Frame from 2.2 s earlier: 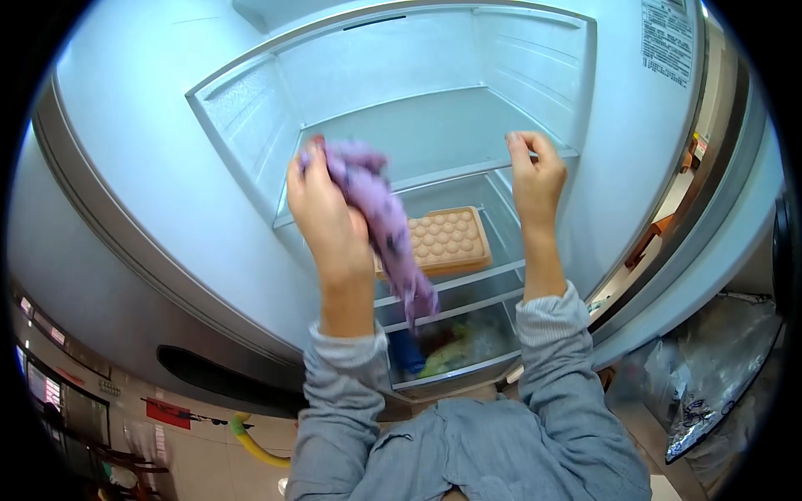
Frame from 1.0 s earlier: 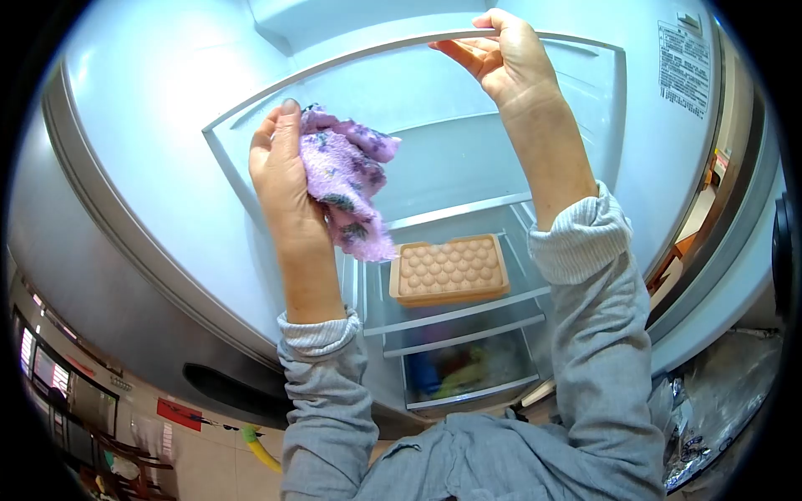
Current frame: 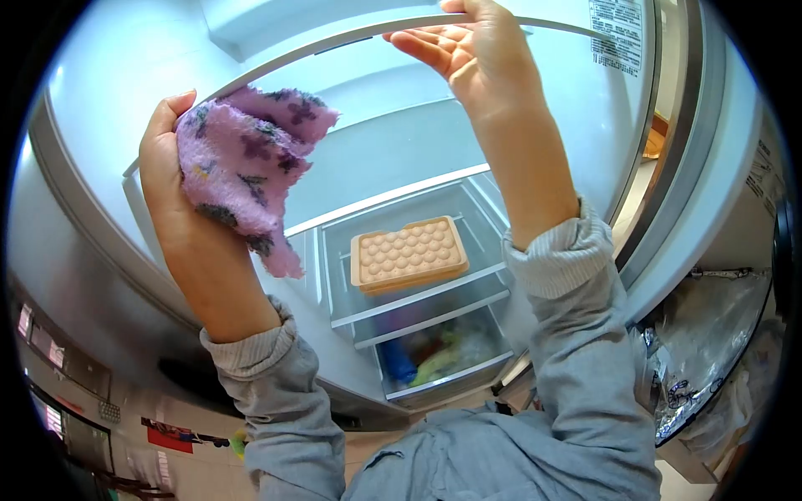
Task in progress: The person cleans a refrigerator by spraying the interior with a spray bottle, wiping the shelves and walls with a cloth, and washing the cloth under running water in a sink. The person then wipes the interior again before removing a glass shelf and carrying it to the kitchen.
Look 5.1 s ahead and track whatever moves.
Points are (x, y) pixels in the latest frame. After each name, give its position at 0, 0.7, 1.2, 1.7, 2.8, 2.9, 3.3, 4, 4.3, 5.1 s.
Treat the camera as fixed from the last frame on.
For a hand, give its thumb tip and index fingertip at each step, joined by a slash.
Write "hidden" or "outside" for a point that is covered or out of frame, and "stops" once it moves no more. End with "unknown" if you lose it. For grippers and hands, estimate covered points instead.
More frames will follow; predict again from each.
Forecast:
purple patterned cloth: (244, 169) (212, 274) (227, 353) (248, 485) hidden hidden hidden hidden hidden hidden
glass shelf with white trim: (357, 40) (371, 57) (415, 85) (318, 325) hidden hidden hidden hidden hidden hidden
left hand: (195, 90)/(232, 94) (172, 248)/(139, 191) (166, 356)/(111, 276) (230, 491)/(140, 413) unknown
right hand: (450, 1)/(434, 10) (511, 5)/(473, 18) (569, 76)/(504, 71) (682, 204)/(609, 133) unknown

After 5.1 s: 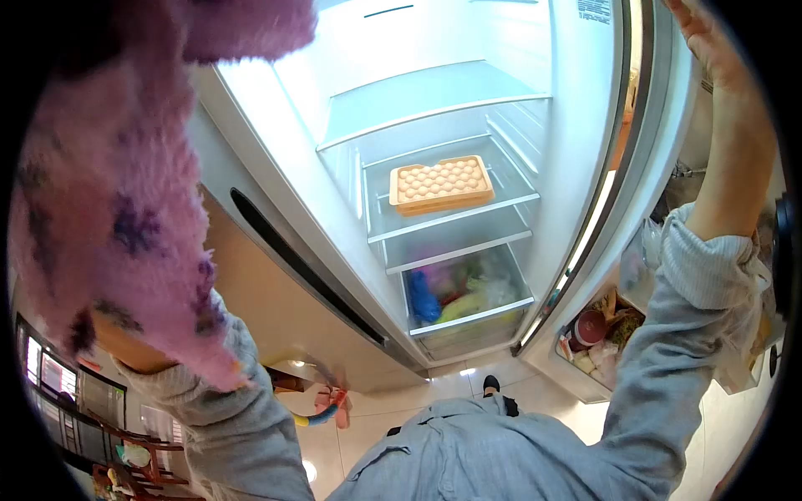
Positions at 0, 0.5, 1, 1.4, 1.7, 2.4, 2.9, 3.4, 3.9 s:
purple patterned cloth: hidden hidden hidden hidden outside outside outside (141, 487) (118, 443)
glass shelf with white trim: hidden hidden hidden hidden outside outside (150, 484) (125, 451) (109, 414)

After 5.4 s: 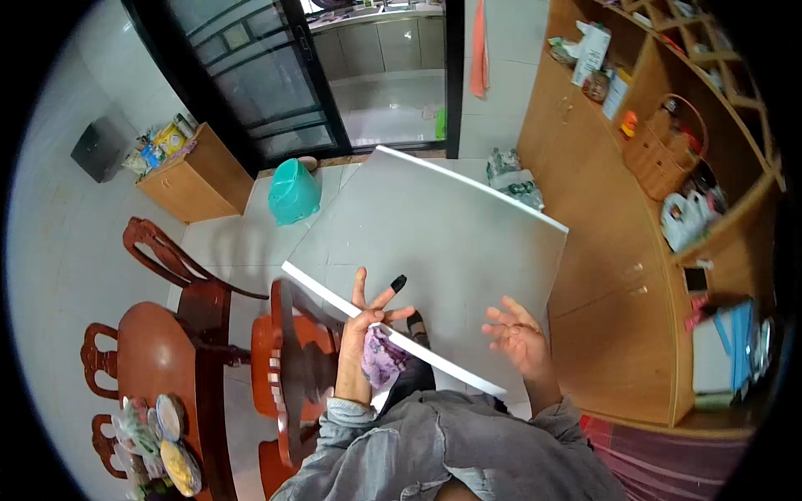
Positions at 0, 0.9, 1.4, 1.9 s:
purple patterned cloth: (382, 358) (374, 59) (354, 31) (372, 14)
glass shelf with white trim: (432, 261) (391, 39) (372, 17) (394, 6)
left hand: (382, 314)/(365, 271) (375, 49)/(377, 48) (357, 25)/(361, 25) (375, 8)/(379, 10)
right hand: (514, 325)/(505, 297) (411, 54)/(411, 55) (407, 33)/(407, 36) outside

